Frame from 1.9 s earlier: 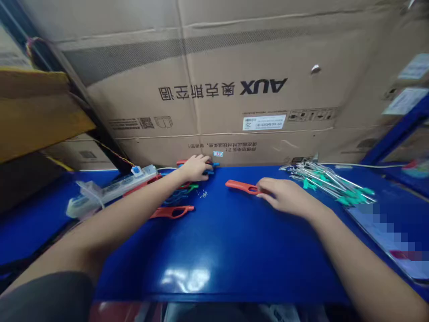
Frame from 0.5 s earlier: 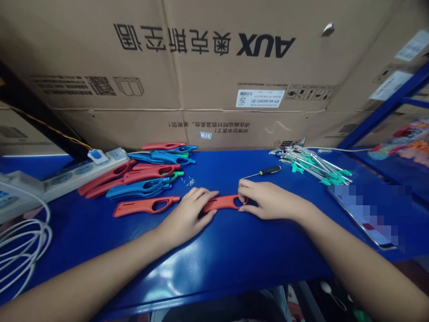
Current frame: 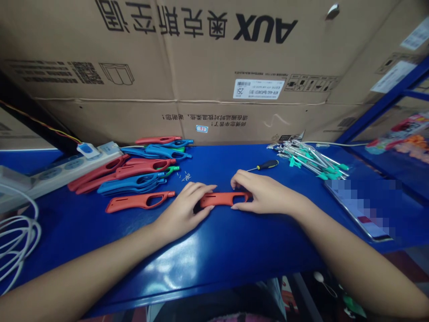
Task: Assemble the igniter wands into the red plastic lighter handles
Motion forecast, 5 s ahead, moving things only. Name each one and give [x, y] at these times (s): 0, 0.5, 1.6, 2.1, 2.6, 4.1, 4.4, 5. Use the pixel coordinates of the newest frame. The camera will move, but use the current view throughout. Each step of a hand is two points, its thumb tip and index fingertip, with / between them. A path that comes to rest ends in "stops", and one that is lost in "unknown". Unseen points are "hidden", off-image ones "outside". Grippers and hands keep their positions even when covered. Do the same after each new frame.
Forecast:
red lighter handle half: [222, 199] [220, 196] [222, 198] [227, 212] [228, 222] [226, 203] stops
red lighter handle half: [222, 202] [220, 200] [223, 201] [219, 194] [220, 192] [219, 188] stops
left hand: [211, 205]/[218, 188] [211, 203]/[217, 189] [214, 205]/[223, 192] [211, 203]/[216, 188] [214, 205]/[219, 191] [213, 211]/[219, 200] stops
right hand: [236, 207]/[236, 193] [232, 200]/[230, 191] [238, 202]/[237, 196] [235, 205]/[238, 202] [238, 208]/[240, 204] [265, 167]/[266, 162] [271, 161]/[274, 160] [316, 156]/[317, 151]

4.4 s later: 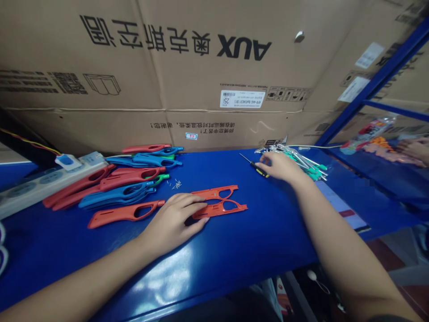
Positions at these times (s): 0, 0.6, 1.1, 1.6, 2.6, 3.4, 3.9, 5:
red lighter handle half: [217, 209] [216, 211] [216, 210] [211, 214] [205, 213] stops
metal igniter wand with wires: hidden hidden [301, 149] [263, 148] [232, 196] [232, 202] [232, 204] [231, 211]
left hand: [206, 218]/[209, 206] [207, 219]/[208, 208] [207, 219]/[208, 209] [202, 222]/[205, 216] [193, 214]/[199, 208] [192, 210]/[197, 201] [193, 210]/[198, 203] [199, 215]/[204, 210]
right hand: [258, 165]/[262, 164] [299, 158]/[299, 154] [298, 154]/[299, 152] [261, 149]/[260, 149] [230, 203]/[224, 197] [232, 204]/[230, 203] [231, 205]/[230, 204] [234, 213]/[236, 215]

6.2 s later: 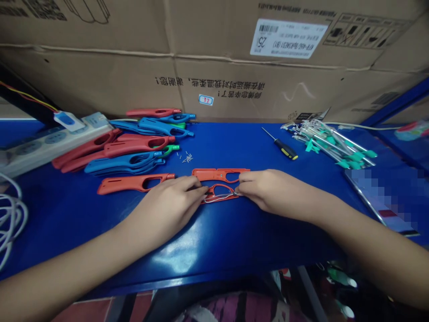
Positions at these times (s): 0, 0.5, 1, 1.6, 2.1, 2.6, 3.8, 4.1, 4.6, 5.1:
right hand: [245, 194]/[245, 201] [257, 197]/[250, 205] [243, 191]/[242, 198] [234, 200]/[230, 200] [235, 200]/[233, 201] [235, 199]/[234, 201] [237, 198]/[235, 199] [238, 198]/[235, 199] [239, 198]/[236, 199] [234, 210]/[240, 204]

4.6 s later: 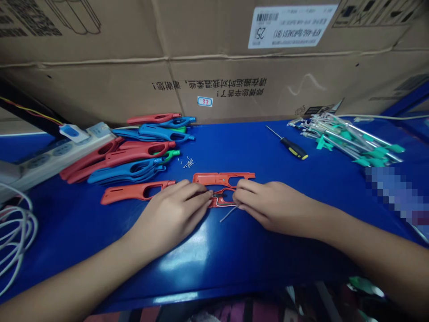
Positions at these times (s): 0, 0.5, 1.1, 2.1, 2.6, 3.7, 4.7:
red lighter handle half: [216, 199] [219, 203] [223, 209] [222, 206] stops
metal igniter wand with wires: [244, 202] [245, 204] [257, 202] [251, 200] stops
left hand: [209, 204]/[214, 198] [212, 213]/[218, 200] [216, 220]/[228, 204] [212, 217]/[222, 203] [212, 219]/[225, 206] [208, 218]/[226, 208] [207, 219]/[223, 212]
right hand: [243, 205]/[240, 205] [238, 220]/[244, 211] [237, 201]/[239, 203] [243, 201]/[243, 203] [242, 210]/[241, 206] [242, 208]/[241, 211] [242, 206]/[238, 208]

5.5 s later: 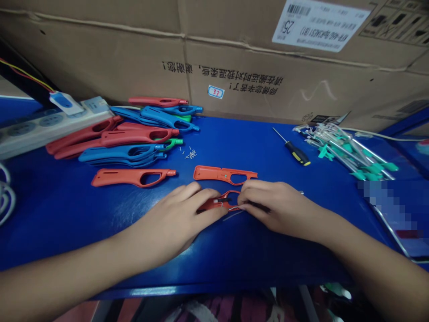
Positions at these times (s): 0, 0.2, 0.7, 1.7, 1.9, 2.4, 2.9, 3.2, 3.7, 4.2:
left hand: [204, 216]/[228, 210] [205, 217]/[227, 211] [211, 215]/[227, 211] [215, 216]/[226, 210] [215, 216]/[228, 209] [213, 216]/[224, 205] [212, 216]/[233, 208] [214, 216]/[231, 208] [211, 217]/[231, 207] [206, 215]/[231, 205]
right hand: [243, 205]/[241, 209] [247, 209]/[241, 212] [248, 209]/[243, 211] [244, 213]/[242, 210] stops

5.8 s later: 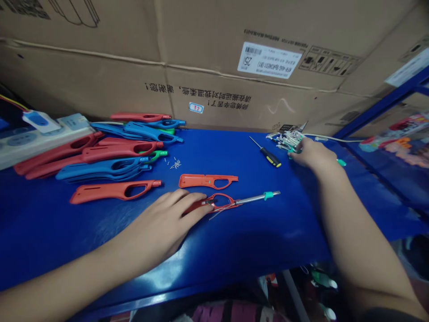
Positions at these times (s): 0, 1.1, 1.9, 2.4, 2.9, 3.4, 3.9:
left hand: [188, 219]/[214, 209] [193, 217]/[214, 202] [195, 215]/[209, 198] [196, 214]/[207, 196] [201, 215]/[209, 204] [203, 217]/[212, 206] [199, 215]/[214, 203]

